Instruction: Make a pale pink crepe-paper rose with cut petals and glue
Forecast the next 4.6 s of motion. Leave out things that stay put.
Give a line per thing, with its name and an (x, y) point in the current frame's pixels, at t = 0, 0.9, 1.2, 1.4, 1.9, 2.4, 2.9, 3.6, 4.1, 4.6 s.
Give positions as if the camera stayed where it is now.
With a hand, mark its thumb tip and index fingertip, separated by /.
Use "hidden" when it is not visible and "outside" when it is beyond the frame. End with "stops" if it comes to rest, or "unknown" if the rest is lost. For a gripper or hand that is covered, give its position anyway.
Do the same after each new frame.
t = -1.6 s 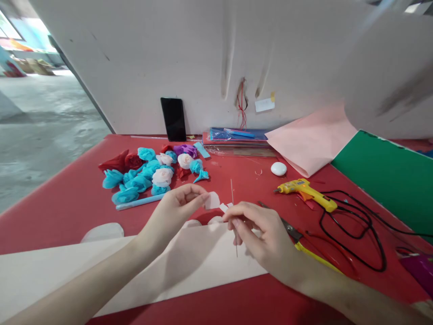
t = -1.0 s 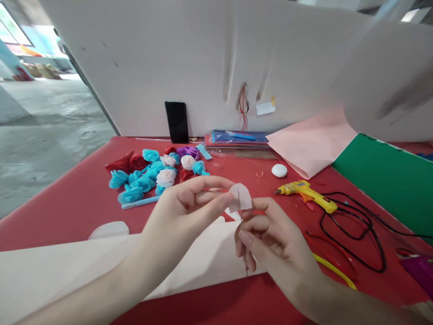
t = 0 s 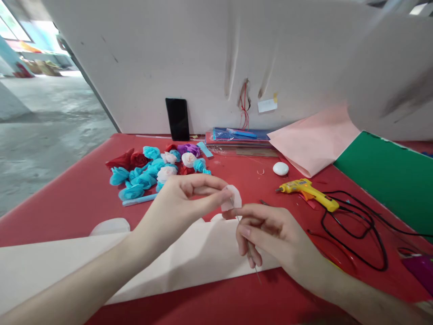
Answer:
small pale pink paper petal: (231, 198) (216, 215) (220, 218) stops
thin stem wire: (246, 239) hidden hidden hidden (224, 237) (234, 237) stops
left hand: (235, 193)/(235, 202) (217, 210)/(218, 216) (220, 219)/(222, 220) (214, 203)/(217, 199) (185, 229)/(195, 222) (187, 230)/(190, 226) (186, 230)/(189, 229) (184, 229)/(190, 231) (186, 228)/(188, 232) (180, 229)/(186, 221)
right hand: (242, 230)/(222, 225) (241, 237)/(237, 226) (242, 234)/(236, 224) (239, 234)/(233, 223) (228, 231)/(224, 232) (209, 214)/(201, 220) (202, 223)/(201, 225) (207, 217)/(202, 225) (200, 222)/(198, 225) (203, 220)/(198, 222)

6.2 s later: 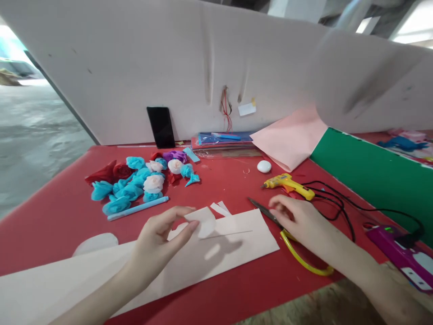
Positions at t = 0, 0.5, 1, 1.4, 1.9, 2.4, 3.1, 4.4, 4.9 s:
larger pale pink paper petal: (202, 222) (194, 214) (180, 186) (159, 162) (164, 166) (169, 177) (171, 196) stops
scissors with red and yellow handles: (286, 230) (286, 227) (288, 207) (210, 198) (210, 214) (212, 213) (207, 217) (209, 225) (238, 198)
left hand: (195, 220)/(196, 222) (190, 212)/(189, 227) (179, 186)/(176, 193) (159, 164)/(160, 168) (163, 168)/(162, 171) (163, 174)/(170, 177) (165, 193)/(167, 198) (157, 193)/(145, 212) (159, 195)/(149, 210)
right hand: (273, 212)/(270, 213) (309, 243)/(293, 217) (285, 229)/(279, 216) (221, 238)/(198, 216) (225, 251)/(188, 228) (235, 254)/(195, 241) (234, 255)/(193, 257) (218, 255)/(206, 274) (232, 209)/(241, 238)

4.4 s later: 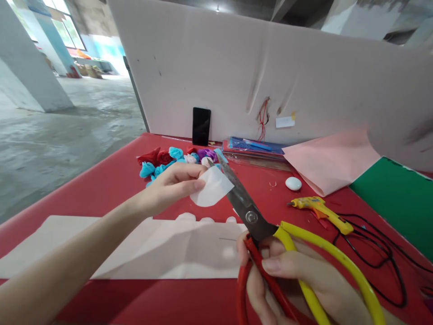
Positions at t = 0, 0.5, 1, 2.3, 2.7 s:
larger pale pink paper petal: (212, 187) (213, 187) (224, 193) (221, 200) (213, 205)
scissors with red and yellow handles: (257, 225) (285, 207) (327, 250) (314, 268) (314, 268)
left hand: (208, 183)/(194, 197) (207, 185)/(196, 196) (217, 189)/(207, 204) (195, 227)/(200, 228) (193, 226)/(202, 232)
right hand: (259, 255)/(244, 270) (273, 217)/(273, 248) (329, 257)/(328, 250) (225, 194)/(226, 195) (219, 199)/(218, 202)

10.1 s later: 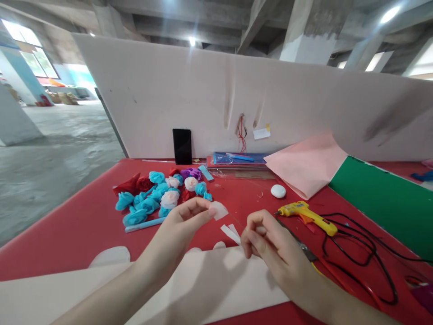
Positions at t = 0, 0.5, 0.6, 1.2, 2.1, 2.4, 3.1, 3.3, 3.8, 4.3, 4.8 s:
small pale pink paper petal: (218, 210) (225, 205) (224, 203) (224, 205) (231, 215) (231, 216) (232, 218) (233, 219) (236, 233) (230, 231) (229, 229)
thin stem wire: (249, 246) (243, 226) (242, 227) (242, 238) (247, 250) (247, 252) (248, 255) (249, 254) (256, 253) (249, 251) (248, 252)
left hand: (216, 208)/(214, 214) (223, 202)/(222, 209) (223, 202)/(221, 208) (227, 208)/(227, 212) (232, 211)/(228, 220) (233, 212)/(226, 222) (235, 211)/(232, 223) (233, 211)/(234, 223) (220, 198)/(226, 207) (232, 234)/(227, 241) (235, 231)/(233, 239)
right hand: (250, 231)/(249, 241) (253, 227)/(238, 213) (248, 230)/(232, 218) (242, 235)/(226, 223) (234, 233)/(216, 224) (235, 234)/(221, 229) (237, 234)/(217, 234) (237, 234)/(226, 252) (240, 247)/(228, 267) (233, 241)/(224, 263) (234, 243)/(222, 260)

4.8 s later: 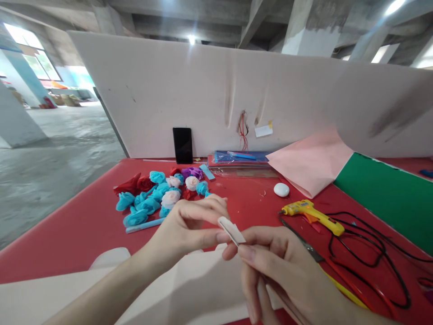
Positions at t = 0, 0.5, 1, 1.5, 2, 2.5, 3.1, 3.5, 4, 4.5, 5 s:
small pale pink paper petal: (231, 231) (237, 225) (238, 224) (236, 221) (238, 225) (236, 244) (238, 241) (234, 236) (231, 230) (228, 232) (231, 229)
thin stem wire: (252, 256) (253, 250) hidden hidden hidden (267, 267) (268, 269) (264, 259) (263, 254) (264, 255) (263, 240)
left hand: (238, 234)/(236, 243) (242, 226)/(242, 235) (238, 221)/(232, 232) (234, 222)/(223, 234) (214, 209)/(213, 221) (214, 234)/(229, 261) (213, 235)/(229, 247) (218, 228)/(232, 240) (231, 240)/(230, 244) (231, 235)/(230, 245) (233, 227)/(223, 242)
right hand: (237, 247)/(224, 265) (234, 238)/(228, 264) (237, 232)/(240, 266) (232, 228)/(232, 236) (233, 233)/(240, 244) (238, 254)/(244, 268) (234, 255)/(245, 261) (243, 240)/(240, 252) (243, 238)/(242, 251) (241, 240)/(241, 255) (235, 234)/(235, 246)

